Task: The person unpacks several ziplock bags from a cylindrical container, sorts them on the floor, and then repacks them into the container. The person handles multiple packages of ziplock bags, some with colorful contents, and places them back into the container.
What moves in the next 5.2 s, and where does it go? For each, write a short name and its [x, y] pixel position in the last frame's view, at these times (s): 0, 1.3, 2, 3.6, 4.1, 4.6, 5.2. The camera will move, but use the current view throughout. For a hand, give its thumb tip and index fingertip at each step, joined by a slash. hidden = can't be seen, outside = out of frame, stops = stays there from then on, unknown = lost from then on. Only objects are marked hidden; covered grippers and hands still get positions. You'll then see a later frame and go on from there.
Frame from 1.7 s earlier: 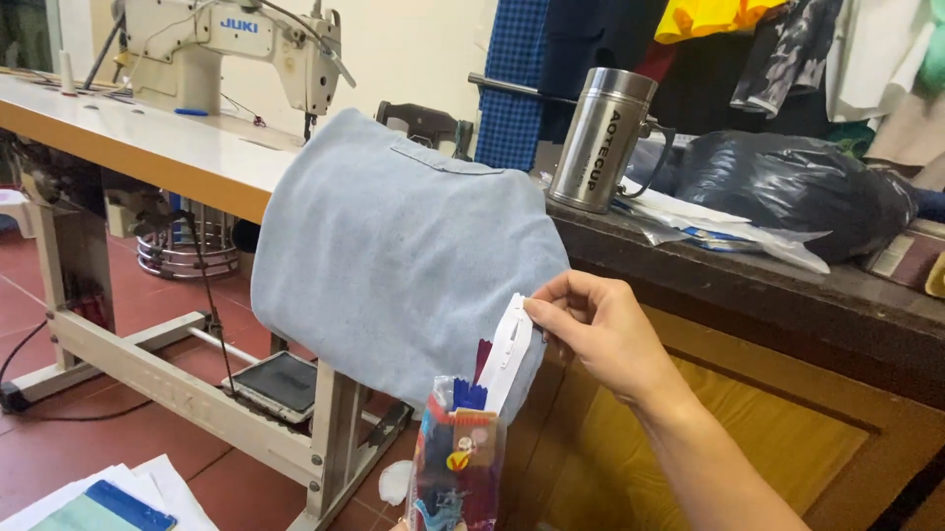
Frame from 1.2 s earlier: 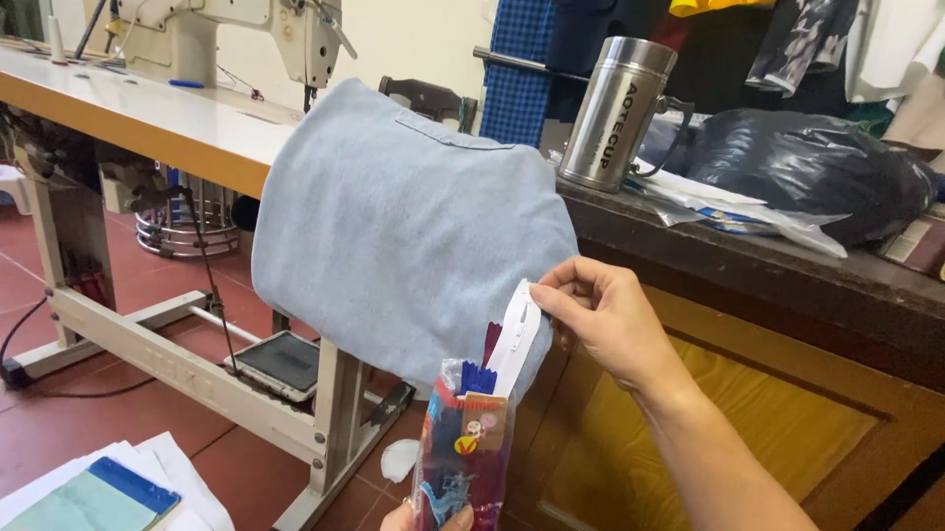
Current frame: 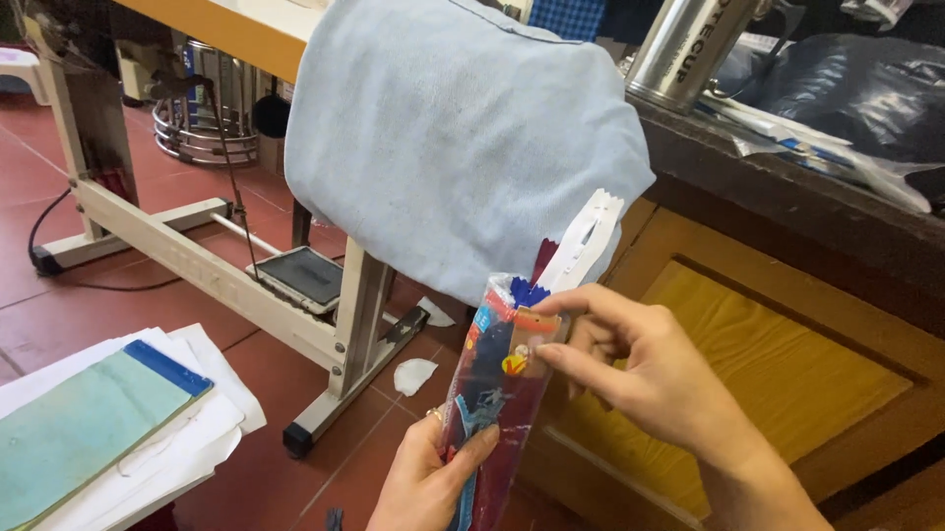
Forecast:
white zipper: [576, 251] [622, 268] [630, 315] [556, 142] [514, 160] [516, 161] [654, 223]
clear printed bag of maroon and blue zippers: [495, 406] [533, 412] [533, 393] hidden hidden [452, 395] [442, 394]
left hand: [491, 440]/[500, 429] [495, 441]/[529, 407] [528, 476]/[483, 367] unknown
right hand: [544, 356]/[529, 323] [593, 329]/[577, 319] [619, 389]/[564, 361] [632, 61]/[630, 9] [565, 90]/[578, 66] [552, 110]/[582, 72] [707, 183]/[731, 155]

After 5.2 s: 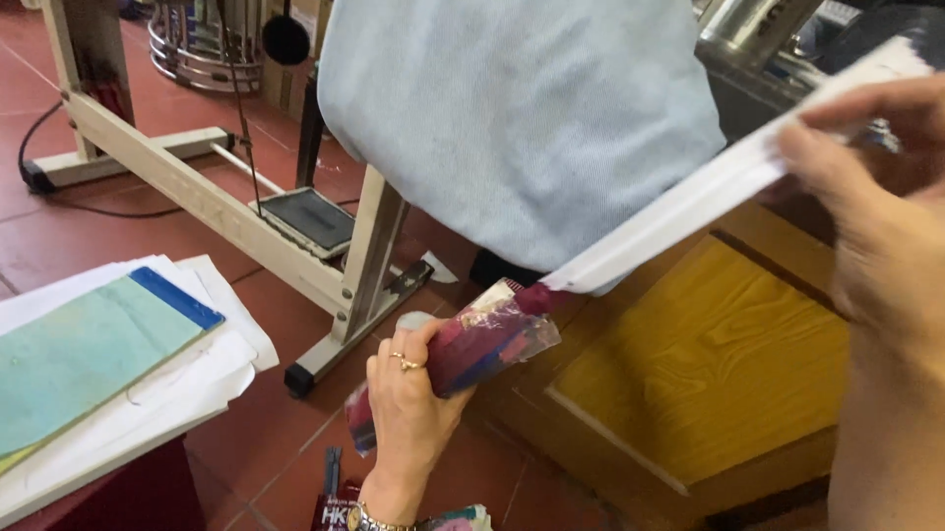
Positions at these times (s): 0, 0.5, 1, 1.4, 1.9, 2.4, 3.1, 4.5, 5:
white zipper: [723, 180] [730, 239] [648, 300] [566, 379] [537, 455] hidden hidden hidden hidden
clear printed bag of maroon and blue zippers: [465, 351] [500, 371] [530, 380] [523, 384] [532, 454] outside outside hidden hidden
dark gray zipper: [332, 472] [332, 472] [332, 472] [332, 472] [332, 472] [332, 472] [342, 472] outside outside
left hand: [471, 376]/[445, 324] [505, 394]/[484, 339] [535, 404]/[509, 347] [535, 417]/[519, 360] [540, 489]/[524, 435] [515, 474]/[542, 510] [348, 485]/[319, 483] outside outside
right hand: [794, 136]/[830, 104] [806, 189]/[832, 174] [713, 265]/[727, 259] [597, 376]/[588, 347] [587, 423]/[566, 410] [552, 478]/[549, 479] outside unknown

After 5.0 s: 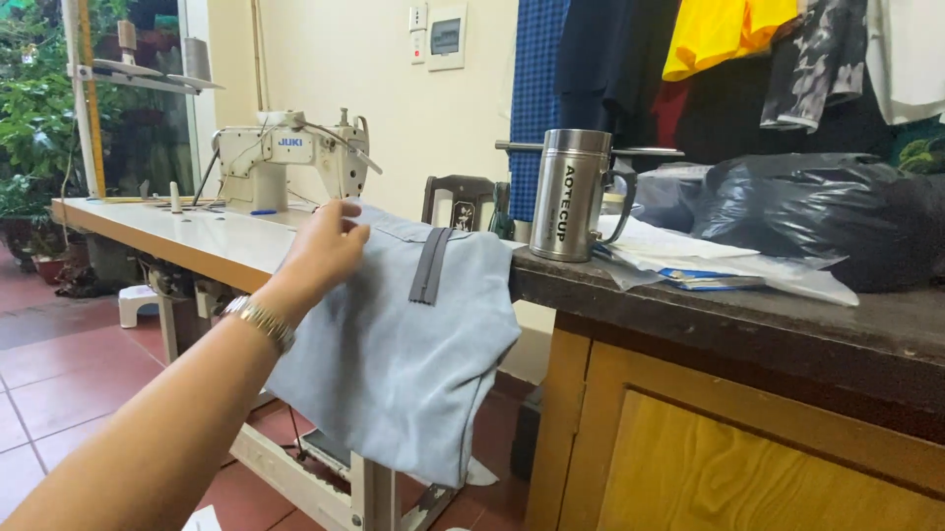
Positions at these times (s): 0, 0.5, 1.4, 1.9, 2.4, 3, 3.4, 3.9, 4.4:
left hand: [364, 231]/[355, 215] [345, 382]/[352, 365] outside outside outside outside outside outside outside

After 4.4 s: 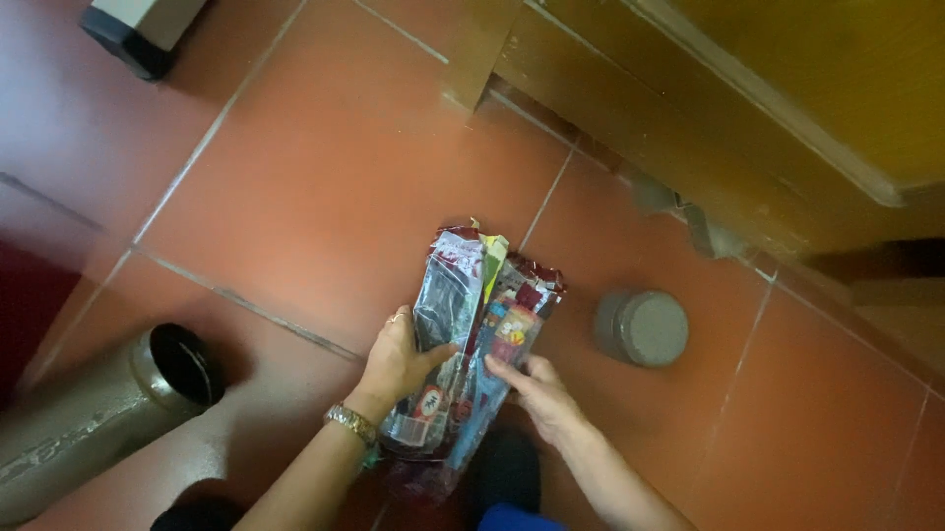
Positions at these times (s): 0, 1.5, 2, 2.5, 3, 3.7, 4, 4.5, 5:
clear bag of multicolored zippers: [487, 280] [542, 362] hidden hidden hidden hidden hidden hidden hidden
maroon HKK bag of dark zippers: [440, 339] [579, 373] hidden hidden outside outside outside outside [704, 59]
maroon-edged clear zipper bag: [529, 292] [511, 307] hidden hidden hidden hidden hidden hidden outside
olive cylindrical container: [96, 425] outside [419, 280] hidden hidden hidden hidden [587, 401] [566, 435]
left hand: [448, 351]/[419, 324] outside [393, 334]/[388, 324] [639, 492]/[527, 18] [586, 288]/[537, 197] [568, 295]/[516, 207] [518, 417]/[518, 191] [462, 310]/[481, 276] [509, 288]/[468, 185]
right hand: [491, 367]/[488, 364] [550, 382]/[551, 320] unknown

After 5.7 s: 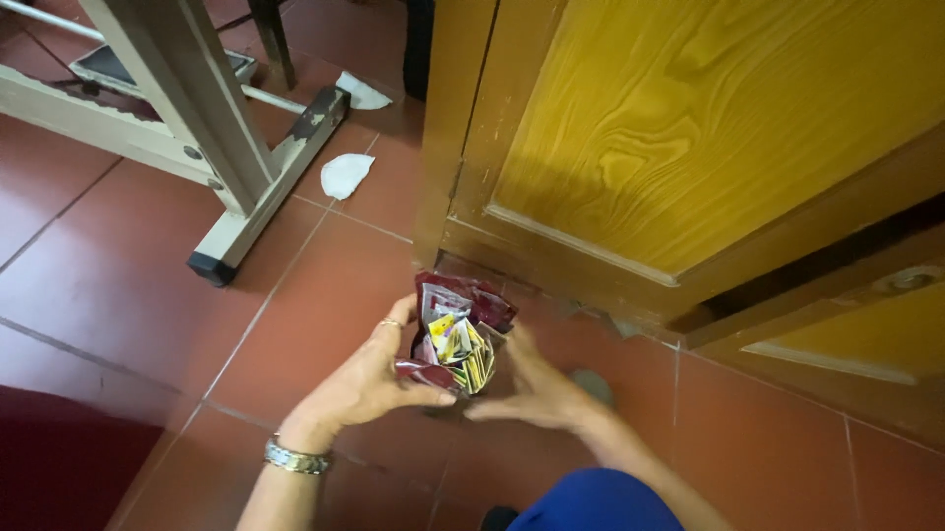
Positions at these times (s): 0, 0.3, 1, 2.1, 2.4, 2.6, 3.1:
maroon HKK bag of dark zippers: [428, 372] [446, 363] hidden hidden hidden hidden hidden
maroon-edged clear zipper bag: [458, 301] [464, 319] hidden hidden hidden hidden hidden
olive cylindrical container: [443, 395] [443, 395] [461, 386] [415, 386] [409, 378] [401, 372] [330, 209]
round olive container lid: [589, 389] [589, 389] [542, 362] [361, 356] [352, 354] [351, 349] [289, 147]
left hand: [457, 410]/[440, 295] [466, 392]/[442, 273] [488, 366]/[485, 332] [449, 407]/[407, 327] [442, 405]/[399, 333] [450, 401]/[396, 334] [361, 227]/[271, 191]
right hand: [474, 414]/[483, 324] [548, 421]/[573, 359] [538, 378]/[568, 315] [437, 400]/[398, 313] [431, 399]/[390, 316] [426, 406]/[403, 305] [650, 393]/[644, 376]

